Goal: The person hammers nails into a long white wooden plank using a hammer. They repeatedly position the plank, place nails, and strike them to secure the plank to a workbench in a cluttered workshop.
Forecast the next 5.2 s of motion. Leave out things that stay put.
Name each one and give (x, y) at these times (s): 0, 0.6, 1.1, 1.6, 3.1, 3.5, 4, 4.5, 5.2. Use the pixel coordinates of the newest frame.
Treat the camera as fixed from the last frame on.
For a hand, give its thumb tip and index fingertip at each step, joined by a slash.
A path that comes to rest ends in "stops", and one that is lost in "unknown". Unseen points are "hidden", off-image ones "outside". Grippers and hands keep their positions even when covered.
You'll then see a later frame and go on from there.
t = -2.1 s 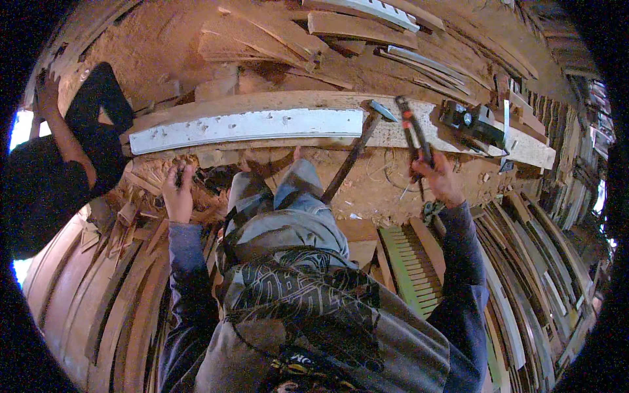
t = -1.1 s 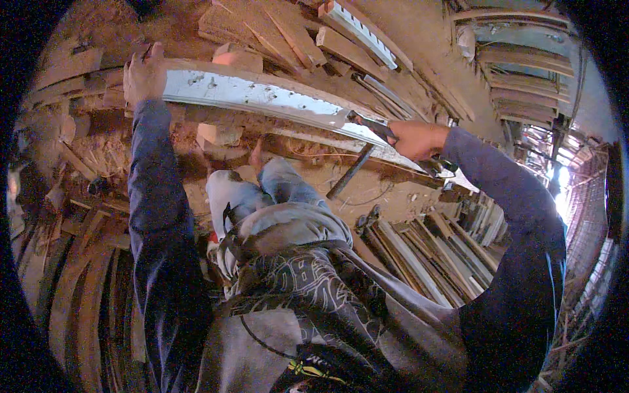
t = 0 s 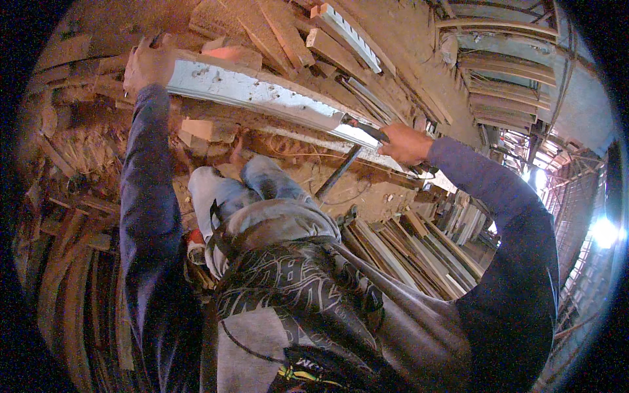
black pincers with orange bands: (369, 130) (386, 163) (365, 174) (388, 169) (360, 131) (375, 149) (379, 169) stops
small dark metal punch: (155, 41) (133, 54) hidden hidden (152, 47) (140, 52) (128, 54) stops
left hand: (169, 36)/(151, 35) (148, 48)/(129, 52) (126, 56)/(112, 58) (129, 51)/(118, 56) (166, 44)/(146, 51) (156, 48)/(138, 52) (141, 50)/(124, 52) stops
right hand: (380, 155)/(382, 143) (376, 177)/(380, 179) (364, 184)/(361, 183) (390, 190)/(387, 179) (376, 151)/(378, 143) (372, 170)/(379, 169) (379, 174)/(376, 171) (383, 176)/(382, 175) (383, 180)/(387, 175)

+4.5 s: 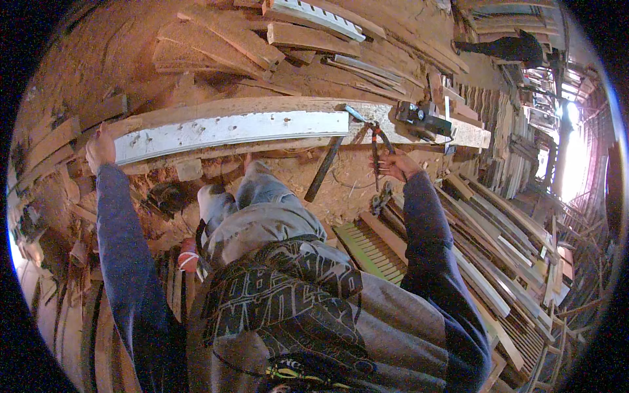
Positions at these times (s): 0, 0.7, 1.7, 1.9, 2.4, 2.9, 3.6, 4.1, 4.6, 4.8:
black pincers with orange bands: (380, 147) (379, 149) (285, 123) (278, 120) (252, 121) (265, 115) (327, 131) (376, 149) stops
small dark metal punch: (99, 132) (102, 130) (109, 121) (111, 116) (112, 114) (113, 113) (111, 118) (99, 132) stops
left hand: (105, 126)/(99, 134) (106, 126)/(97, 133) (113, 117)/(110, 129) (115, 112)/(111, 122) (116, 112)/(114, 121) (117, 111)/(115, 118) (116, 118)/(109, 127) (104, 125)/(97, 134) stops
right hand: (385, 155)/(385, 154) (383, 161)/(386, 154) (317, 136)/(306, 131) (308, 130)/(305, 122) (288, 135)/(299, 128) (294, 137)/(304, 118) (327, 154)/(333, 147) (369, 159)/(372, 161) (377, 154)/(375, 152) (382, 151)/(378, 152)

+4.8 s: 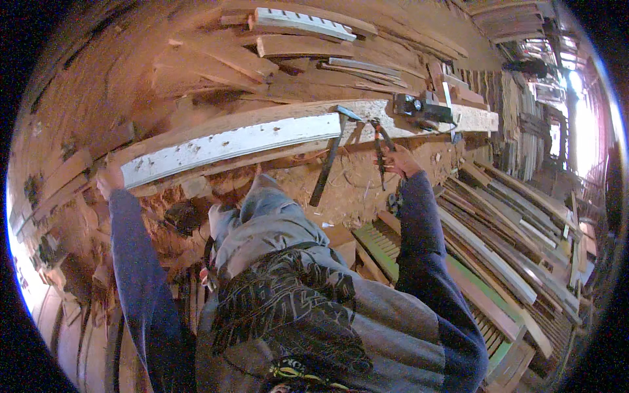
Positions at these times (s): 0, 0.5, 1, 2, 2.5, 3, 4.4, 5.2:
black pincers with orange bands: (382, 147) (283, 147) (241, 125) (294, 131) (385, 145) (383, 147) (211, 138) (381, 150)
small dark metal punch: (106, 164) (110, 155) (117, 148) (118, 151) (108, 161) (106, 163) (115, 148) (110, 159)
left hand: (110, 154)/(107, 165) (113, 151)/(108, 160) (118, 144)/(117, 151) (120, 146)/(116, 155) (110, 154)/(105, 160) (109, 153)/(104, 159) (116, 146)/(116, 151) (113, 152)/(108, 160)
right hand: (385, 148)/(381, 149) (302, 163)/(296, 160) (273, 130)/(276, 125) (302, 152)/(312, 141) (381, 152)/(382, 151) (386, 154)/(384, 152) (229, 145)/(244, 135) (372, 164)/(376, 164)

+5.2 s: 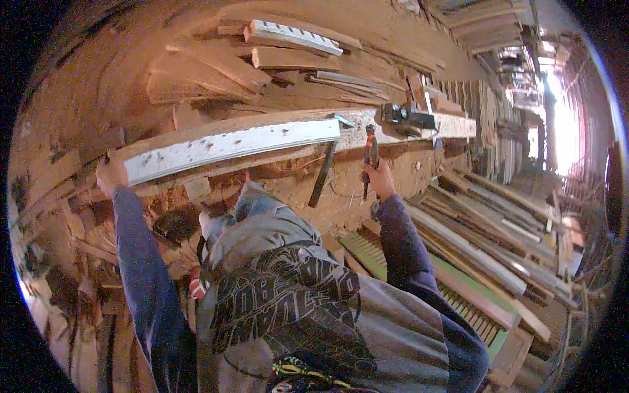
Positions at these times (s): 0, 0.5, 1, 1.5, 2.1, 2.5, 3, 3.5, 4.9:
black pincers with orange bands: (371, 154) (370, 152) (343, 138) (244, 127) (222, 124) (241, 129) (342, 133) (371, 150) (211, 129)
small dark metal punch: (107, 158) (102, 161) (110, 153) (115, 147) (116, 142) (116, 143) (114, 150) (104, 160) (118, 142)
left hand: (111, 150)/(104, 159) (106, 153)/(98, 160) (115, 151)/(108, 159) (117, 144)/(112, 149) (119, 140)/(116, 146) (119, 142)/(114, 150) (118, 145)/(110, 151) (109, 153)/(101, 162) (122, 140)/(120, 146)
right hand: (364, 167)/(368, 167) (372, 156)/(370, 154) (358, 160)/(348, 145) (269, 129)/(267, 124) (245, 128)/(252, 111) (264, 142)/(270, 128) (338, 153)/(346, 150) (369, 157)/(367, 154) (228, 131)/(239, 123)

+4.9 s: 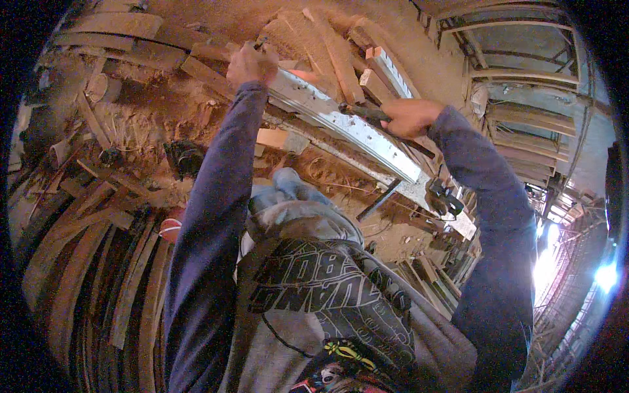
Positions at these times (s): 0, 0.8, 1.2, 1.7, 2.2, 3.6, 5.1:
black pincers with orange bands: (367, 113) (354, 108) (362, 126) (414, 186) (409, 203) (415, 207) (331, 104)
small dark metal punch: (258, 45) (256, 44) (255, 43) (229, 46) (210, 44) (213, 44) (268, 53)
left hand: (268, 47)/(252, 50) (265, 46)/(249, 48) (262, 45)/(246, 48) (241, 46)/(221, 45) (222, 44)/(203, 42) (226, 45)/(210, 45) (281, 57)/(264, 60)
right hand: (385, 127)/(387, 127) (381, 120)/(380, 111) (382, 149)/(381, 137) (402, 193)/(407, 199) (405, 210)/(406, 207) (412, 218)/(412, 211) (362, 125)/(363, 116)

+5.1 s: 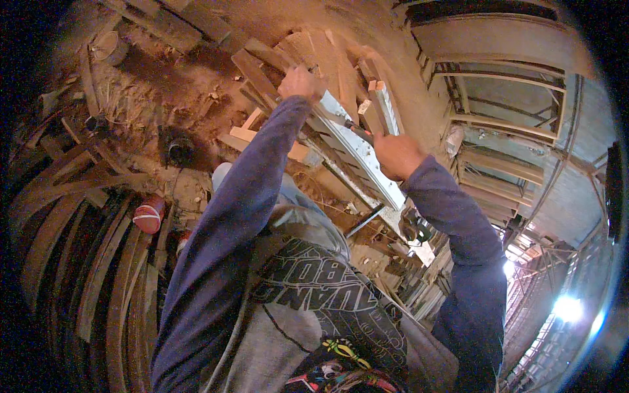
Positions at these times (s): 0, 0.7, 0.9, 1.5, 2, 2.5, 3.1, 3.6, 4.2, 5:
black pincers with orange bands: (362, 133) (367, 137) (366, 146) (388, 231) (379, 226) (383, 226) (385, 227) (388, 228) (396, 194) (365, 128)
small dark metal punch: (312, 70) (308, 66) (307, 65) hidden hidden hidden hidden hidden (256, 55) (313, 75)
left hand: (325, 78)/(304, 74) (320, 75)/(302, 71) (319, 74)/(298, 69) (256, 48)/(249, 46) (241, 35)/(234, 44) (231, 39)/(222, 47) (234, 40)/(222, 47) (238, 44)/(224, 48) (269, 61)/(252, 62) (319, 78)/(306, 74)
right hand: (384, 156)/(385, 149) (386, 158)/(386, 148) (372, 165)/(378, 156) (377, 230)/(380, 232) (371, 228)/(372, 226) (380, 231)/(379, 227) (383, 235)/(381, 231) (386, 239)/(388, 236) (396, 215)/(394, 200) (383, 157)/(383, 146)

